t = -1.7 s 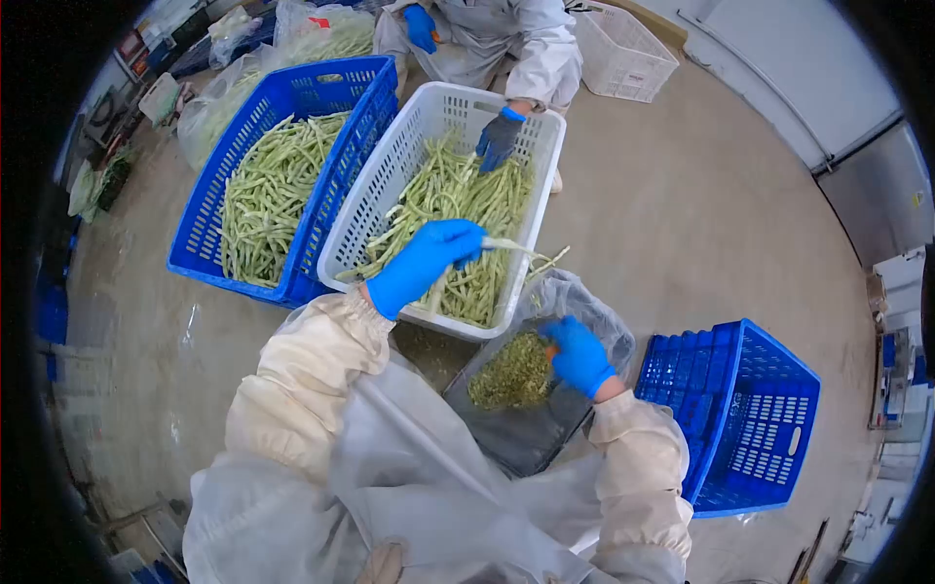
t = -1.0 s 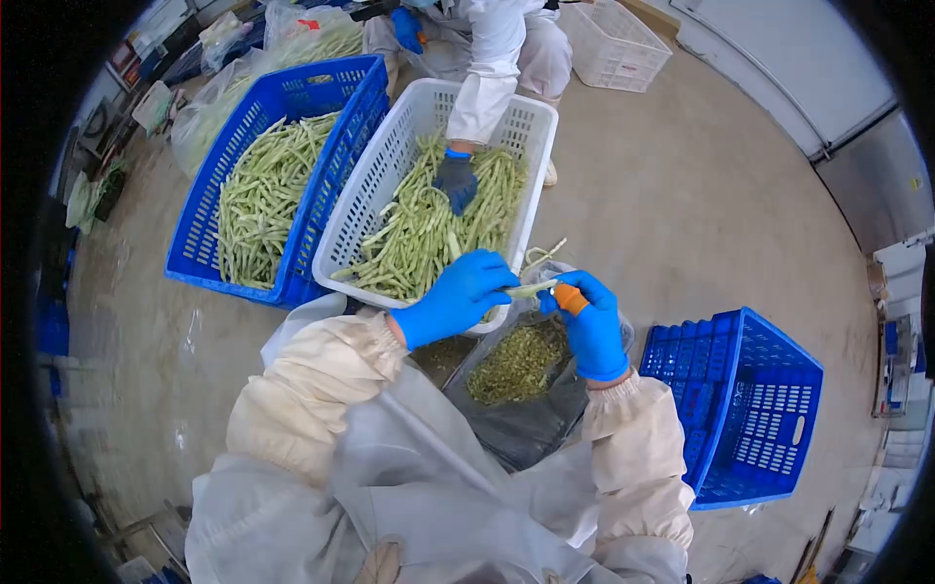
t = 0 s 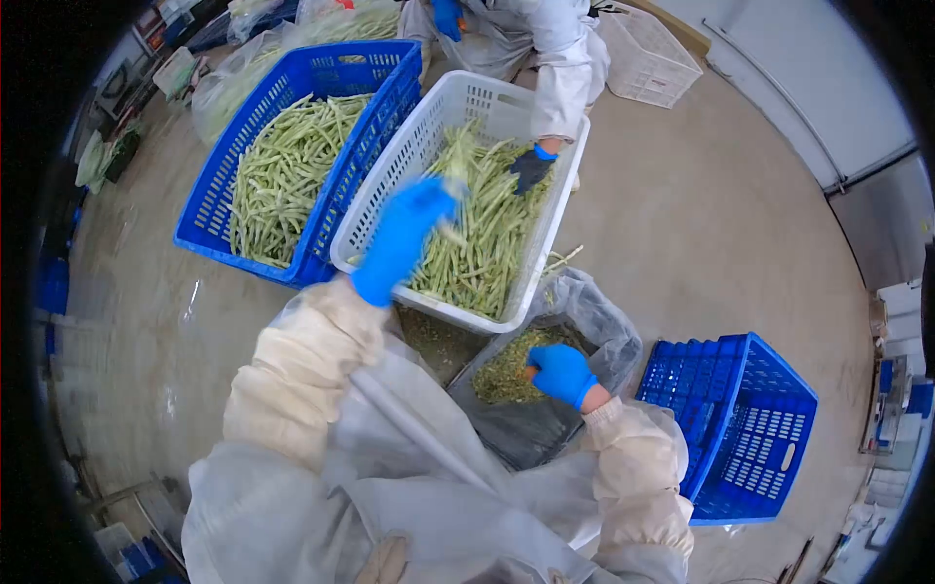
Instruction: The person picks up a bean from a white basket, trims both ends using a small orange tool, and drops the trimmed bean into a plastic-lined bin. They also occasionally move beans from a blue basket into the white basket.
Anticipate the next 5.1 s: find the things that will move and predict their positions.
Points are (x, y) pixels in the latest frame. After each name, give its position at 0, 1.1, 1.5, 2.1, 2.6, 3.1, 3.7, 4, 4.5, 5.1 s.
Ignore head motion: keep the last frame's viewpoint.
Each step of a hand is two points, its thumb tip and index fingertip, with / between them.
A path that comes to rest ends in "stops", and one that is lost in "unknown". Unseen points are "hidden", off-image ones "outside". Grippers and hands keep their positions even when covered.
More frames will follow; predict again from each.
small orange cutting tool: (530, 372) (555, 353) (562, 351) (566, 332) (609, 310) (587, 322) (633, 311) (626, 318) (619, 310) (603, 325)
pale green bean: hidden hidden hidden (535, 234) (580, 219) (555, 240) (565, 283) (556, 285) (556, 284) (529, 299)
left hand: (450, 197)/(460, 196) (454, 242)/(455, 241) (464, 265)/(464, 263) (503, 185)/(506, 191) (570, 272)/(579, 266) (557, 230)/(561, 236) (568, 288)/(584, 291) (548, 287)/(558, 294) (550, 293)/(555, 291) (523, 299)/(530, 307)
right hand: (535, 371)/(536, 366) (562, 351)/(562, 337) (572, 343)/(573, 335) (563, 325)/(553, 303) (603, 300)/(593, 294) (581, 313)/(584, 297) (625, 306)/(635, 294) (629, 302)/(633, 285) (614, 300)/(613, 291) (593, 316)/(591, 310)

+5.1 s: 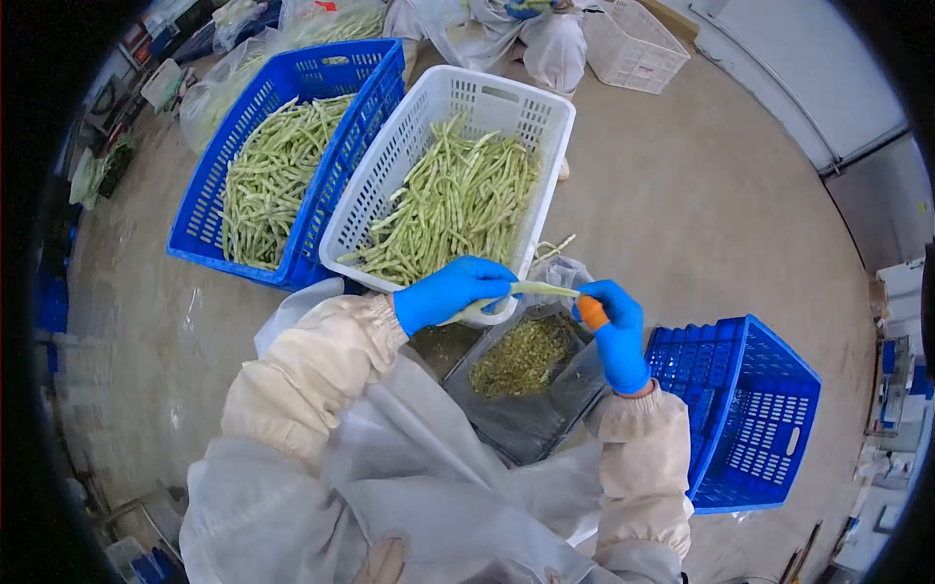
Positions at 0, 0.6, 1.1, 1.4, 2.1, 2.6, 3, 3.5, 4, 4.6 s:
small orange cutting tool: (592, 311) (545, 368) (551, 357) (559, 346) (575, 303) (607, 300) (561, 306) (530, 317) (576, 349) (557, 337)
pale green bean: (514, 288) (369, 121) hidden hidden hidden hidden hidden hidden hidden hidden
pale green bean: hidden hidden hidden hidden (542, 270) (506, 210) (525, 221) (568, 255) hidden hidden
left hand: (509, 288)/(517, 296) (358, 143)/(361, 132) (453, 273)/(456, 272) (482, 252)/(477, 252) (527, 278)/(538, 261) (498, 163)/(523, 161) (519, 170)/(547, 170) (561, 258)/(571, 243) (368, 170)/(371, 158) (389, 246)/(390, 244)
right hand: (581, 302)/(579, 296) (547, 364)/(548, 363) (559, 348)/(557, 334) (564, 343)/(565, 324) (579, 298)/(574, 281) (607, 304)/(606, 297) (557, 297)/(540, 288) (531, 310)/(529, 300) (581, 348)/(586, 345) (560, 333)/(571, 332)

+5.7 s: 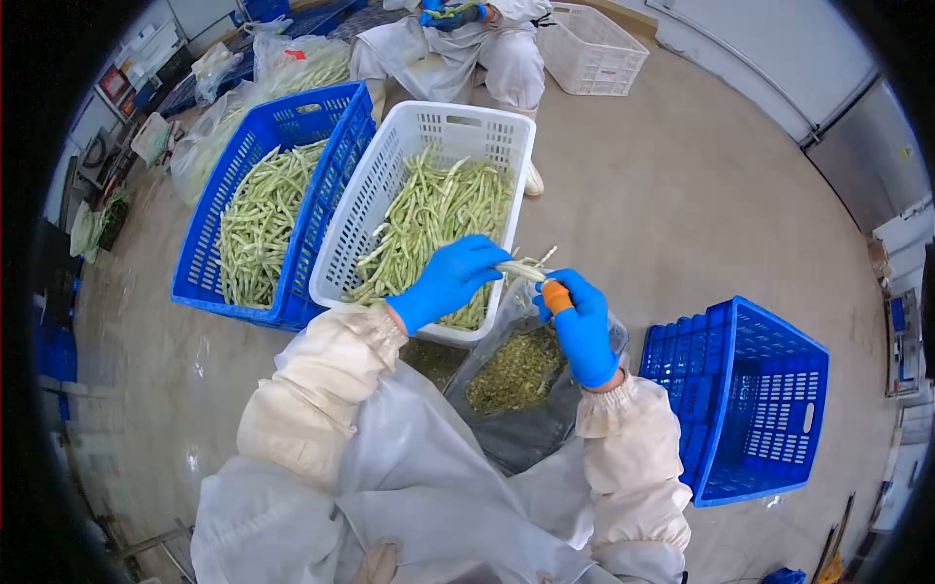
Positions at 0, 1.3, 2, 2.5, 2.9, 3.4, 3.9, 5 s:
small orange cutting tool: (557, 296) (503, 304) (588, 340) (531, 338) (535, 319) (600, 258) (559, 285) (518, 301)
pale green bean: (504, 266) (473, 215) (282, 166) hidden hidden hidden hidden hidden
pale green bean: hidden hidden hidden hidden (373, 257) (513, 259) (511, 258) (432, 204)
left hand: (494, 276)/(507, 260) (473, 187)/(487, 180) (281, 181)/(275, 167) (369, 294)/(369, 293) (345, 265)/(348, 258) (472, 277)/(484, 260) (493, 262)/(507, 248) (388, 166)/(405, 146)
right hand: (541, 292)/(536, 293) (497, 301)/(487, 293) (589, 335)/(587, 331) (529, 334)/(541, 331) (536, 321)/(536, 315) (596, 250)/(594, 236) (551, 276)/(541, 266) (517, 295)/(503, 279)

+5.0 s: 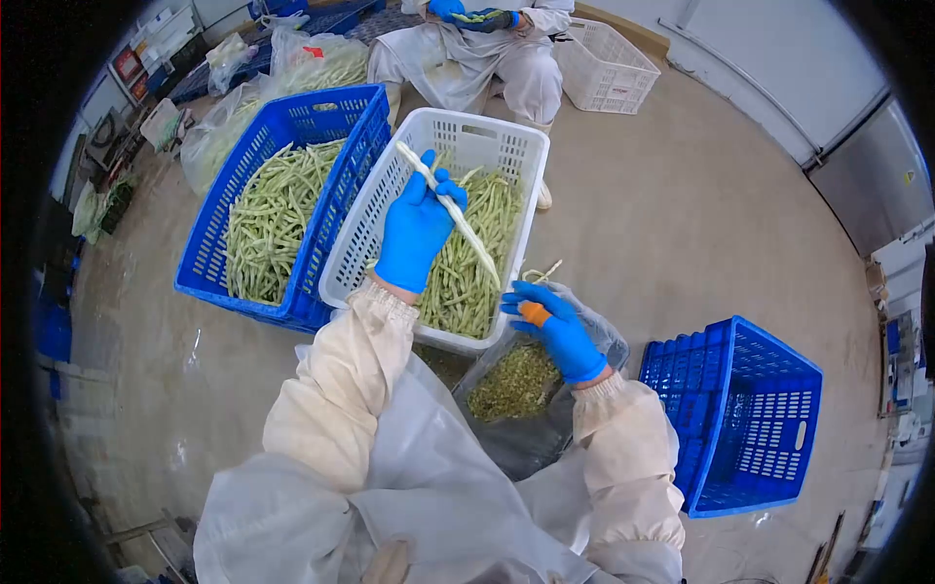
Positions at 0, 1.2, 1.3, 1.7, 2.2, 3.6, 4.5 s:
small orange cutting tool: (533, 312) (592, 347) (572, 380) (536, 357) (545, 328) (584, 304) (516, 310)
pale green bean: hidden hidden hidden hidden (411, 245) (528, 280) (489, 236)
left hand: (414, 173)/(431, 155) (285, 191)/(274, 180) (299, 186)/(292, 174) (392, 274)/(390, 276) (390, 266)/(385, 258) (527, 294)/(533, 291) (480, 208)/(502, 199)
right hand: (532, 307)/(519, 291) (592, 342)/(594, 338) (571, 372)/(572, 368) (534, 355)/(547, 350) (545, 325)/(549, 318) (575, 290)/(563, 293) (511, 305)/(503, 296)

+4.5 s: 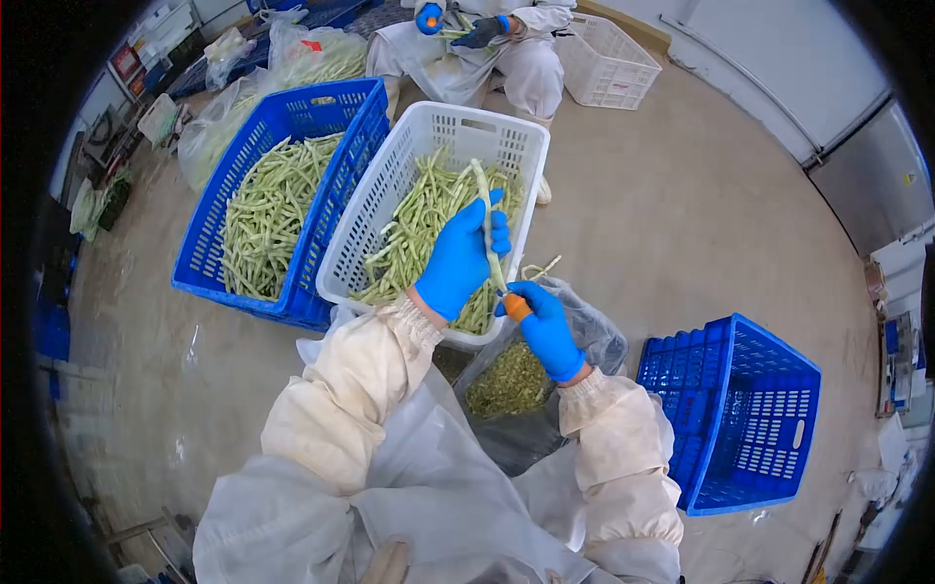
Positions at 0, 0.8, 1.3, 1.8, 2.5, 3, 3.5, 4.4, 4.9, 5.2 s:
small orange cutting tool: (516, 307) (570, 331) (537, 327) (533, 320) (527, 310) (539, 303) (695, 298) (593, 292) (555, 328) (537, 344)
pale green bean: (488, 231) (424, 215) (256, 151) hidden hidden hidden hidden hidden hidden hidden
pale green bean: hidden hidden hidden hidden (482, 213) (497, 214) (501, 273) (523, 295) hidden hidden
left hand: (480, 203)/(502, 194) (414, 198)/(439, 195) (265, 150)/(255, 145) (393, 255)/(392, 256) (499, 227)/(502, 227) (506, 222)/(511, 218) (500, 276)/(510, 279) (522, 302)/(530, 305) (265, 152)/(246, 144) (385, 262)/(385, 263)
right hand: (510, 301)/(502, 292) (568, 326)/(571, 314) (533, 324)/(529, 312) (533, 314)/(528, 300) (519, 303)/(520, 287) (533, 297)/(538, 284) (675, 300)/(678, 292) (587, 283)/(581, 277) (563, 355)/(566, 355) (543, 338)/(548, 337)

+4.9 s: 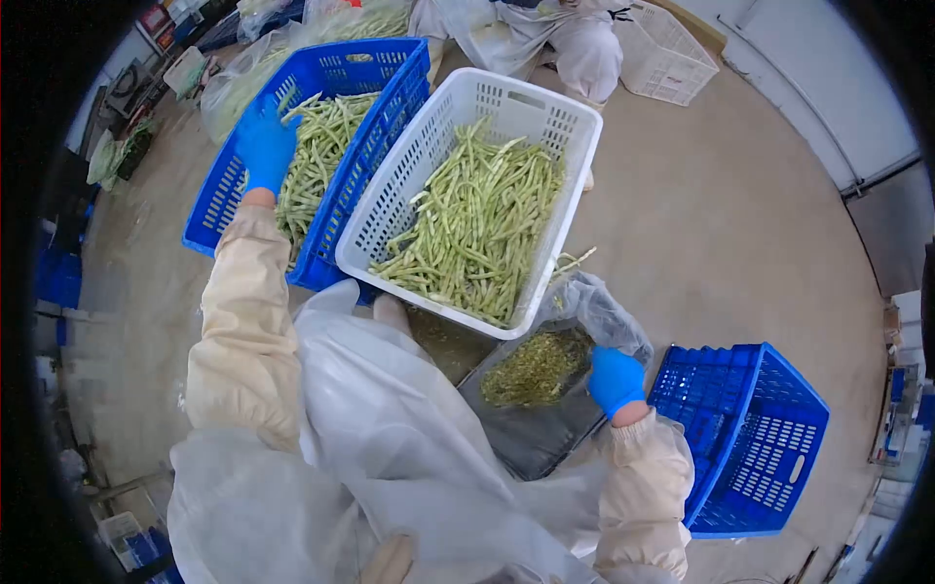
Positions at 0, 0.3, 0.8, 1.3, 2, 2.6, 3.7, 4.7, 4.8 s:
small orange cutting tool: (592, 339) (569, 351) (586, 330) (635, 316) (604, 334) (621, 324) (552, 320) (576, 386) (565, 380)
pale green bean: hidden hidden (426, 207) (559, 257) (547, 274) (587, 254) (530, 213) hidden hidden
left hand: (289, 110)/(267, 100) (411, 233)/(411, 234) (408, 196)/(409, 195) (519, 250)/(525, 241) (522, 263)/(539, 255) (580, 276)/(591, 274) (527, 187)/(555, 190) (319, 150)/(310, 136) (394, 196)/(394, 190)
right hand: (592, 363)/(595, 363) (577, 346)/(581, 345) (587, 329)/(588, 318) (631, 307)/(630, 285) (601, 329)/(601, 321) (621, 313)/(610, 314) (546, 315)/(532, 303) (576, 389)/(582, 382) (567, 381)/(574, 372)

